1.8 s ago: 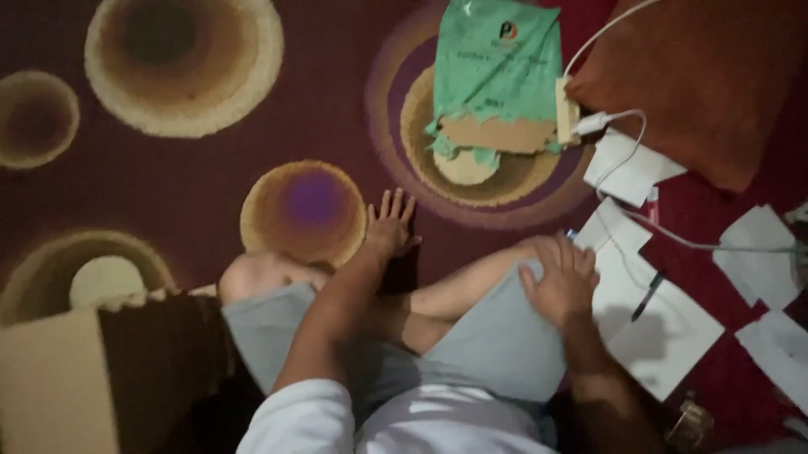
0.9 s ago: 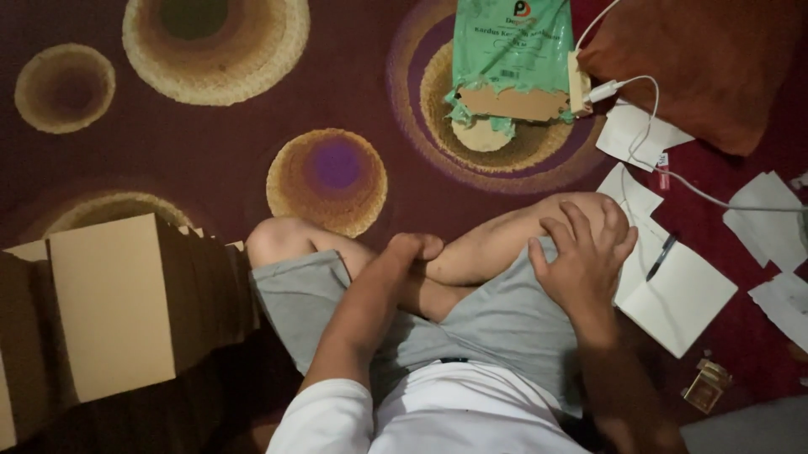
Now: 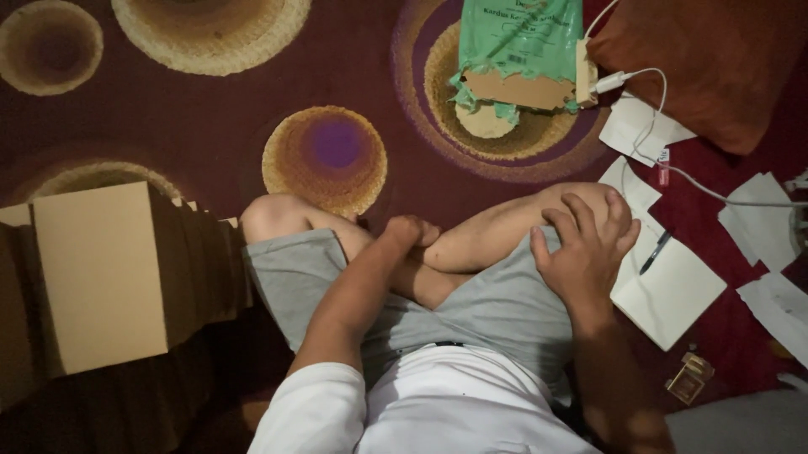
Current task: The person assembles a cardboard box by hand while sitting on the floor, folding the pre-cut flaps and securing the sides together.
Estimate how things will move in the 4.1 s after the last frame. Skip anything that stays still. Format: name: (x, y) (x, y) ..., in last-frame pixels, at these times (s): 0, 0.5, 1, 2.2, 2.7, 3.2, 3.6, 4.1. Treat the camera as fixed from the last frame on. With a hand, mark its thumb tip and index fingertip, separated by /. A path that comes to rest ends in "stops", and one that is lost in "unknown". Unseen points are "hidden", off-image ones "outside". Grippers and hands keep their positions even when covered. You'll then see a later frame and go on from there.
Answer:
flat die-cut cardboard box blank: (519, 88) (519, 88) (519, 88) (519, 88) (506, 99) (499, 95) (514, 83) (519, 93)
left hand: (438, 229)/(427, 228) (448, 225)/(430, 234) (455, 225)/(430, 237) (448, 225)/(436, 229) (444, 224)/(437, 230) (457, 222)/(446, 227) (474, 221)/(447, 212) (475, 166)/(463, 163)
right hand: (539, 224)/(547, 216) (541, 228)/(550, 218) (544, 223)/(553, 216) (519, 106)/(525, 93) (512, 107)/(514, 86) (508, 104)/(508, 106) (525, 96)/(532, 100) (537, 121)/(547, 122)

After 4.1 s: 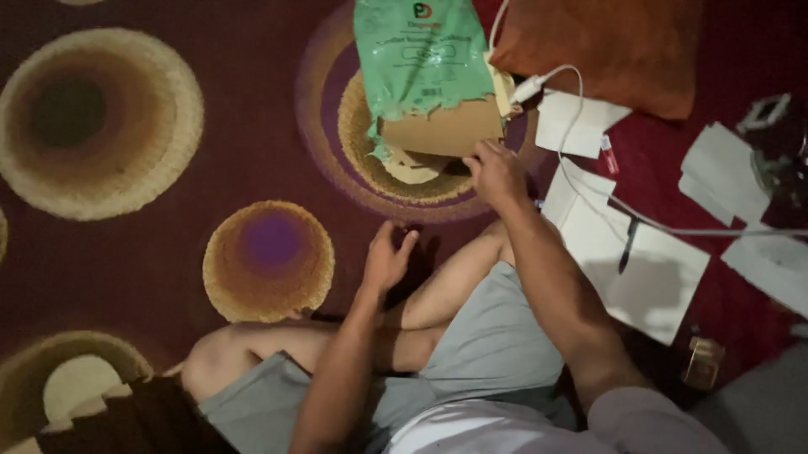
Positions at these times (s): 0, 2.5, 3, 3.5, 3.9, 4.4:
flat die-cut cardboard box blank: (442, 129) hidden hidden (267, 117) (260, 128) (354, 150)
small white remote with display: (763, 113) (768, 113) (760, 108) (767, 52) hidden hidden
right hand: (465, 162)/(475, 159) (785, 130)/(794, 117) (777, 122)/(785, 105) (766, 205)/(789, 208) (459, 234)/(449, 221) (424, 168)/(431, 147)

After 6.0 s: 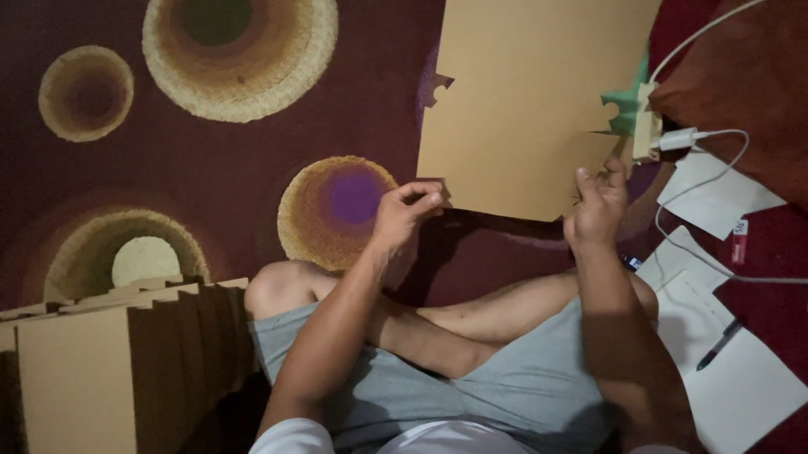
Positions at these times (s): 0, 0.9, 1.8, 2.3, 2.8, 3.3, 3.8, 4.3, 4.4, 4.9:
flat die-cut cardboard box blank: (530, 91) (495, 114) (510, 96) (506, 100) (518, 101) (517, 100) (519, 101) (521, 93) (523, 95) (491, 117)
left hand: (442, 195)/(436, 186) (462, 224)/(450, 209) (443, 199)/(446, 188) (444, 202)/(442, 191) (453, 211)/(447, 184) (453, 215)/(456, 189) (451, 206)/(449, 195) (453, 202)/(449, 200) (447, 196)/(447, 199) (443, 195)/(434, 227)
right hand: (579, 166)/(603, 156) (567, 170)/(580, 156) (573, 168)/(588, 153) (573, 169)/(588, 153) (581, 166)/(597, 149) (588, 162)/(606, 145) (586, 160)/(606, 143) (586, 159)/(605, 143) (582, 160)/(599, 146) (565, 165)/(578, 149)

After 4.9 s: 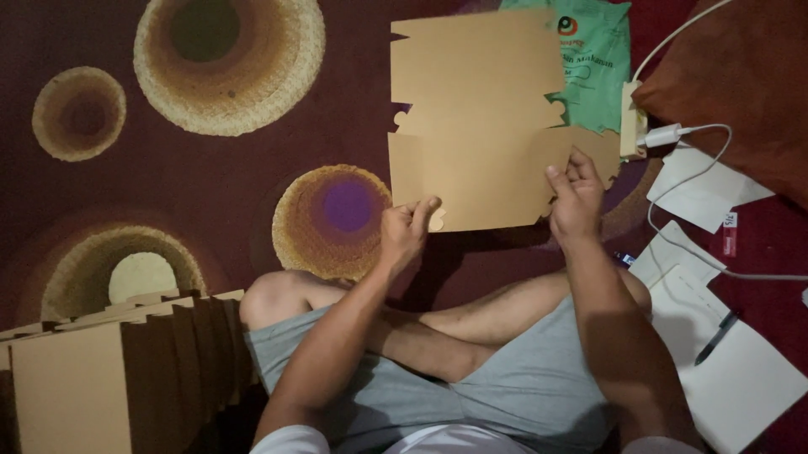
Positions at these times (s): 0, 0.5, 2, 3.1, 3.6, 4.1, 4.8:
flat die-cut cardboard box blank: (477, 121) (501, 110) (475, 122) (451, 307) (509, 294) (511, 260) (416, 324)
left hand: (434, 200)/(427, 232) (455, 227)/(447, 221) (413, 198)/(412, 180) outside outside/(445, 401) (474, 453)/(457, 396) (365, 401)/(351, 375)
right hand: (553, 166)/(565, 148) (577, 158)/(594, 142) (555, 166)/(568, 149) (561, 398)/(592, 340) (580, 333)/(585, 293) (566, 291)/(543, 250) (530, 360)/(526, 342)

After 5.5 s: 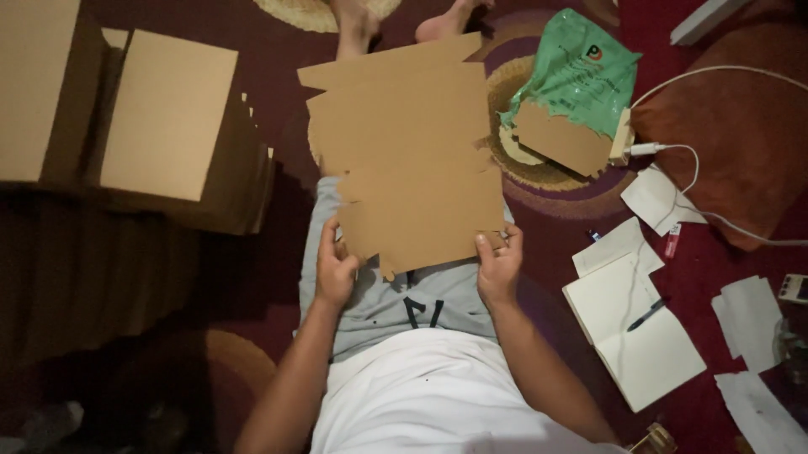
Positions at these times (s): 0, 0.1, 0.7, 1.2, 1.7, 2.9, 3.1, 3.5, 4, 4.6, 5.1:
flat die-cut cardboard box blank: (404, 154) (403, 155) (399, 171) (392, 157) (382, 168) (391, 160) (387, 148) (391, 162) (393, 164) (387, 161) (397, 177)
left hand: (360, 253)/(344, 211) (355, 247)/(345, 209) (367, 230)/(359, 212) (371, 236)/(365, 216) (365, 236)/(356, 216) (359, 236)/(342, 214) (359, 236)/(342, 216) (359, 236)/(340, 213) (359, 236)/(342, 213) (360, 236)/(344, 212) (367, 241)/(355, 214)
right hand: (480, 237)/(497, 222) (479, 236)/(493, 224) (470, 242)/(490, 223) (465, 240)/(476, 238) (480, 234)/(475, 230) (453, 254)/(456, 238) (452, 246)/(459, 237) (452, 241)/(457, 238) (451, 236)/(455, 231) (462, 235)/(460, 221) (483, 229)/(469, 208)

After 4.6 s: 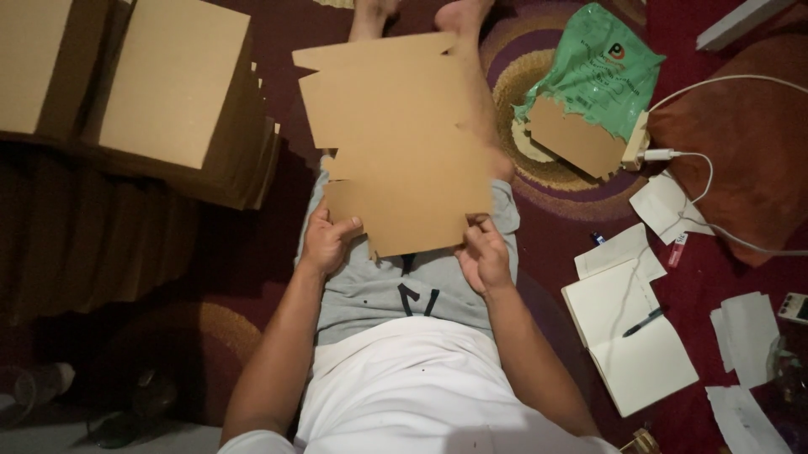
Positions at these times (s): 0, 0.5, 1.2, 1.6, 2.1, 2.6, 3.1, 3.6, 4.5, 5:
flat die-cut cardboard box blank: (398, 145) (407, 162) (411, 156) (398, 169) (412, 180) (439, 184) (414, 178) (426, 164) stops
left hand: (365, 220)/(350, 194) (372, 225)/(362, 197) (344, 205)/(358, 190) (383, 215)/(368, 202) (377, 205)/(369, 233) (425, 231)/(414, 254) (373, 209)/(360, 243) (386, 200)/(372, 228) (382, 195)/(375, 224) (358, 190)/(344, 160)
right hand: (468, 227)/(468, 212) (490, 223)/(478, 200) (469, 234)/(484, 202) (464, 243)/(475, 216) (474, 239)/(468, 219) (478, 242)/(475, 230) (466, 225)/(463, 239) (473, 200)/(462, 228) (474, 205)/(471, 225) (449, 219)/(486, 181)

